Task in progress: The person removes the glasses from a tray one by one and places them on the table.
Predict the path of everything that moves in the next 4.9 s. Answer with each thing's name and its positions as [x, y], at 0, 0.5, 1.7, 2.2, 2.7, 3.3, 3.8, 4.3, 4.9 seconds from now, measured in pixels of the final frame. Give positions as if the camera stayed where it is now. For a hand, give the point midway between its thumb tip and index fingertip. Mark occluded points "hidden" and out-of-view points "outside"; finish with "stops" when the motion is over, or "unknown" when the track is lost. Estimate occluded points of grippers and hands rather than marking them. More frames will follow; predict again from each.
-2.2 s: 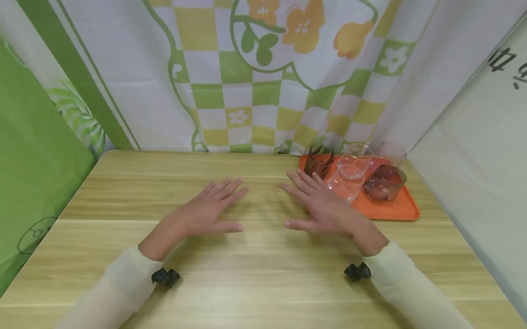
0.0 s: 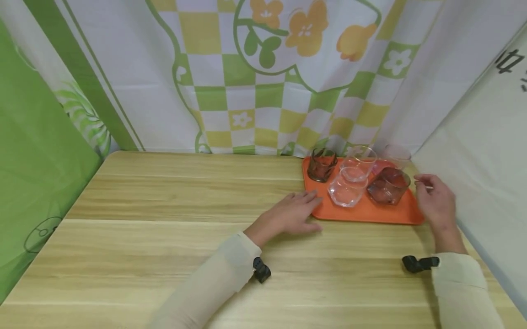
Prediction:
orange plastic tray: [362, 190] [362, 190] [359, 190] [347, 191] [324, 192] [300, 192] [283, 191] [274, 190] [274, 190]
clear faceted glass: [348, 187] [348, 187] [343, 188] [330, 189] [307, 190] [282, 190] [265, 190] [255, 188] [255, 188]
smoky gray faceted glass: [389, 186] [389, 186] [385, 187] [371, 188] [349, 187] [324, 187] [307, 187] [297, 185] [297, 185]
small glass with dark stripes: [322, 165] [322, 165] [318, 166] [305, 167] [285, 167] [262, 167] [247, 166] [238, 166] [238, 164]
clear gold-rimmed glass: [359, 163] [359, 163] [354, 163] [343, 165] [322, 165] [299, 165] [283, 165] [275, 164] [274, 163]
pink tinted glass: [390, 161] [390, 161] [386, 162] [374, 162] [354, 161] [330, 161] [316, 160] [308, 160] [308, 160]
left hand: [325, 212] [317, 213] [311, 214] [296, 216] [274, 218] [249, 219] [233, 218] [225, 217] [231, 205]
right hand: [420, 179] [413, 187] [409, 191] [396, 190] [375, 190] [353, 192] [337, 191] [329, 191] [328, 189]

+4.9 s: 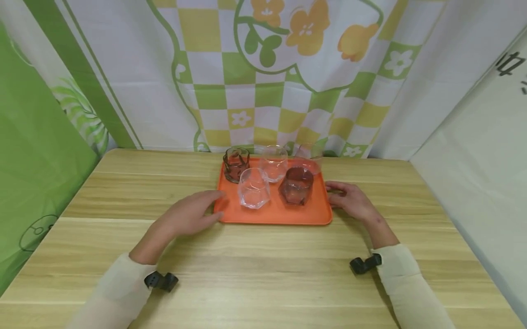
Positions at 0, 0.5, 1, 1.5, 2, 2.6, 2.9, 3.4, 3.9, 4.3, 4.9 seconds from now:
clear faceted glass: [254, 188] [254, 188] [254, 188] [254, 188] [254, 188] [254, 188] [251, 190] [241, 192] [215, 183] [189, 176] [162, 166]
left hand: [229, 204] [245, 185] [256, 183] [260, 183] [260, 184] [260, 185] [257, 187] [249, 189] [222, 179] [196, 170] [170, 159]

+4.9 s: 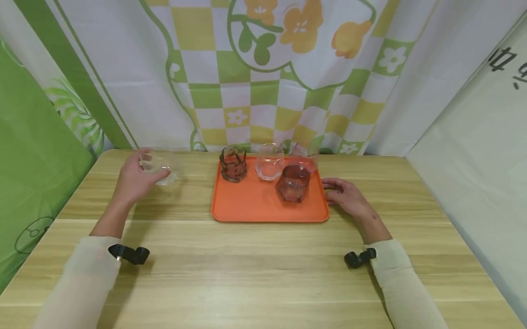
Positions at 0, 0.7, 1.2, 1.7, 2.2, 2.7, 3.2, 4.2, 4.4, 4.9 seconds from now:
clear faceted glass: [158, 166] [139, 162] [134, 161] stops
left hand: [166, 159] [143, 154] [137, 153] [135, 154] [135, 154] [133, 150] [164, 151] [265, 184] [279, 184] [293, 184]

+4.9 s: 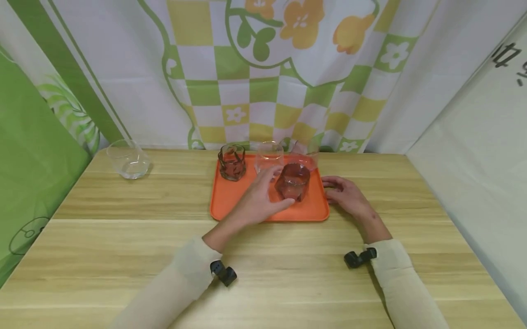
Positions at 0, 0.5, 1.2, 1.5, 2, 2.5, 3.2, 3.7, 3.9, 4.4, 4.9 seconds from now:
smoky gray faceted glass: [293, 183] [293, 182] [295, 182] [296, 182] [296, 182] [296, 182] [268, 180] [234, 173] [226, 172] [200, 161] [179, 160]
left hand: [293, 183] [296, 179] [299, 179] [301, 179] [302, 179] [302, 180] [276, 178] [241, 171] [234, 171] [208, 159] [185, 155]

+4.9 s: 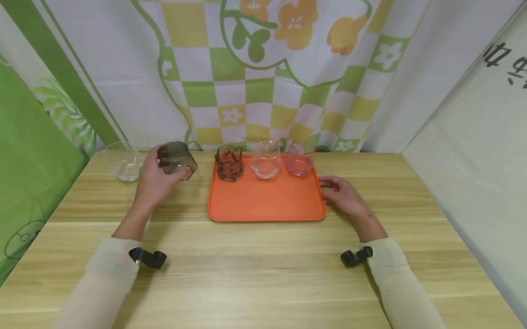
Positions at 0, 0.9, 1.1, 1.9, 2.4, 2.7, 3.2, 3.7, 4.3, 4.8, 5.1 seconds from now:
smoky gray faceted glass: [176, 161] [162, 159] stops
left hand: [181, 156] [164, 153] [164, 153] [163, 155] [164, 155] [164, 155] [163, 149] [170, 146] [203, 154] [237, 161] [251, 162]

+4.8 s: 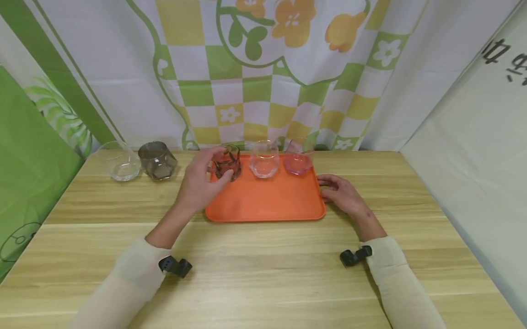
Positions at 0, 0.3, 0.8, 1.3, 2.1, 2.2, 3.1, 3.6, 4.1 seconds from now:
small glass with dark stripes: [227, 163] [227, 163] [227, 163] [229, 160] [228, 161] [228, 161] [226, 162] [214, 159] [199, 158]
left hand: [234, 161] [249, 161] [246, 157] [240, 155] [233, 154] [233, 154] [232, 154] [220, 152] [203, 151]

